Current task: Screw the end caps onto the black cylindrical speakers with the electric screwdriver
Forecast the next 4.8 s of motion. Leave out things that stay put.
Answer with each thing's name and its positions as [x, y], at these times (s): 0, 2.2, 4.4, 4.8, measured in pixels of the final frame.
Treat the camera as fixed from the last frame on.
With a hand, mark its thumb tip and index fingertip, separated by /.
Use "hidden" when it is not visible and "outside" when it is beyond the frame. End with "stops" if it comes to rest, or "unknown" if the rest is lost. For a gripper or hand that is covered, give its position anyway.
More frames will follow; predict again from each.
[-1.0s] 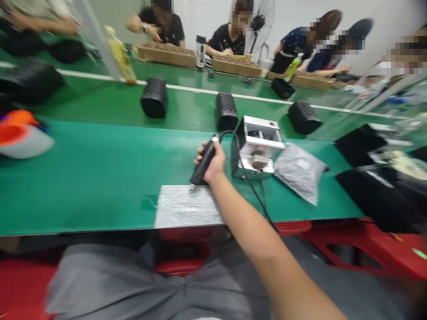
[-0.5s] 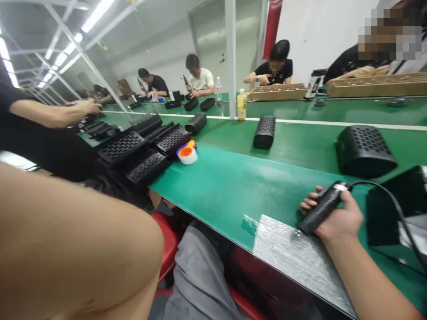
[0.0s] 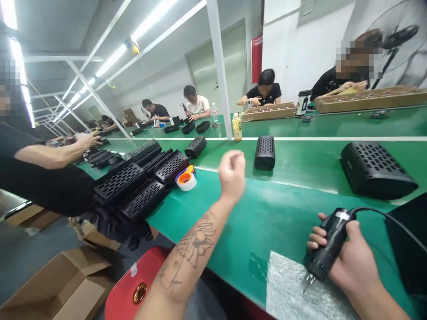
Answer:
black cylindrical speaker: [265, 153] outside outside outside
left hand: [240, 163]/[236, 159] outside/[278, 257] outside/[279, 259] outside/[279, 259]

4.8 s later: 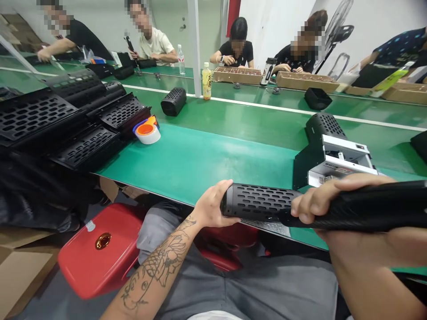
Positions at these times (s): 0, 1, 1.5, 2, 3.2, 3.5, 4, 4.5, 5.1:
black electric screwdriver: [367, 207] hidden hidden [328, 202] hidden hidden hidden [405, 212] [398, 204]
black cylindrical speaker: [262, 204] [264, 204] [265, 203] [257, 204] [258, 202] [268, 220] [275, 217] [260, 200] [258, 199]
left hand: [238, 220]/[233, 181] [240, 221]/[233, 182] [239, 220]/[233, 181] [241, 223]/[232, 181] [250, 236]/[227, 198] [268, 293]/[267, 257] [274, 242]/[284, 199] [269, 219]/[265, 180] [269, 216]/[264, 181]

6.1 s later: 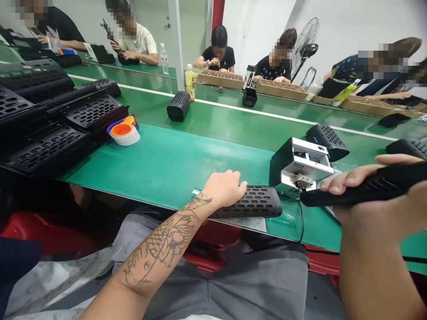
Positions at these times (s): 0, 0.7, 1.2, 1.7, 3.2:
black electric screwdriver: [374, 186] [314, 188] [308, 191] [344, 176] [245, 191]
black cylindrical speaker: [244, 202] [238, 201] [236, 203] [244, 202] [230, 206]
right hand: outside/[370, 164] [300, 202]/[274, 189] [296, 211]/[272, 193] [365, 171]/[320, 159] [223, 210]/[216, 191]

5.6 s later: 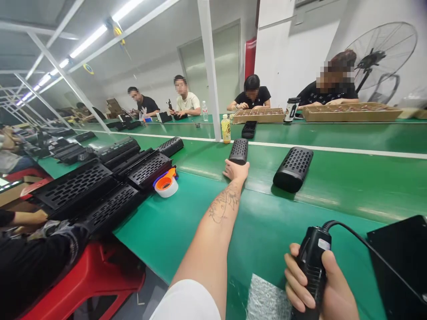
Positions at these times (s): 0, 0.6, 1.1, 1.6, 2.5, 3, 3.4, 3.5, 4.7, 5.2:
black cylindrical speaker: [238, 152] [271, 275] outside outside outside outside outside outside outside outside
left hand: [249, 163]/[228, 158] [233, 295]/[229, 238] outside/[262, 281] outside/[262, 291] outside/[264, 291] outside/[264, 292] outside/[264, 291] outside/[264, 291] outside/[265, 294] outside/[266, 300]

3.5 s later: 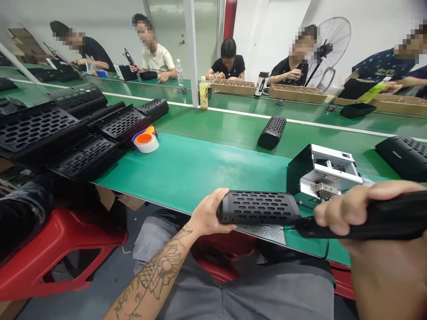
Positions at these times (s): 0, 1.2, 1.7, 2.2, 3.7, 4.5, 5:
black electric screwdriver: hidden [331, 199] [378, 183] [329, 228] [271, 196] [338, 207] [386, 215]
black cylindrical speaker: [259, 208] [255, 208] [259, 209] [256, 210] [247, 211] [268, 216] [257, 201]
left hand: [233, 228]/[229, 190] [235, 228]/[229, 191] [234, 227]/[229, 191] [236, 230]/[229, 191] [240, 232]/[229, 194] [272, 236]/[285, 207] [265, 193]/[254, 185]

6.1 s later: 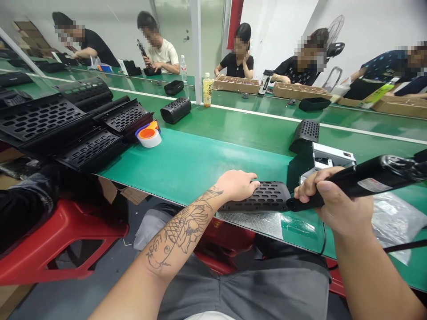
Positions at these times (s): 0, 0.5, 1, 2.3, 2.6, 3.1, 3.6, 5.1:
black electric screwdriver: [347, 184] [380, 174] [350, 196] [309, 180] [314, 177] [375, 179] [333, 202] hidden
left hand: [259, 182]/[255, 180] [260, 182]/[253, 186] [260, 182]/[254, 186] [260, 183]/[254, 190] [260, 182]/[254, 188] [260, 184]/[255, 188] [257, 180]/[262, 180] [257, 181]/[257, 178]
right hand: [313, 182]/[314, 188] [371, 157]/[381, 166] [361, 184]/[347, 176] [275, 187]/[279, 190] [283, 179]/[284, 179] [368, 161]/[369, 171] [354, 187]/[339, 178] unknown

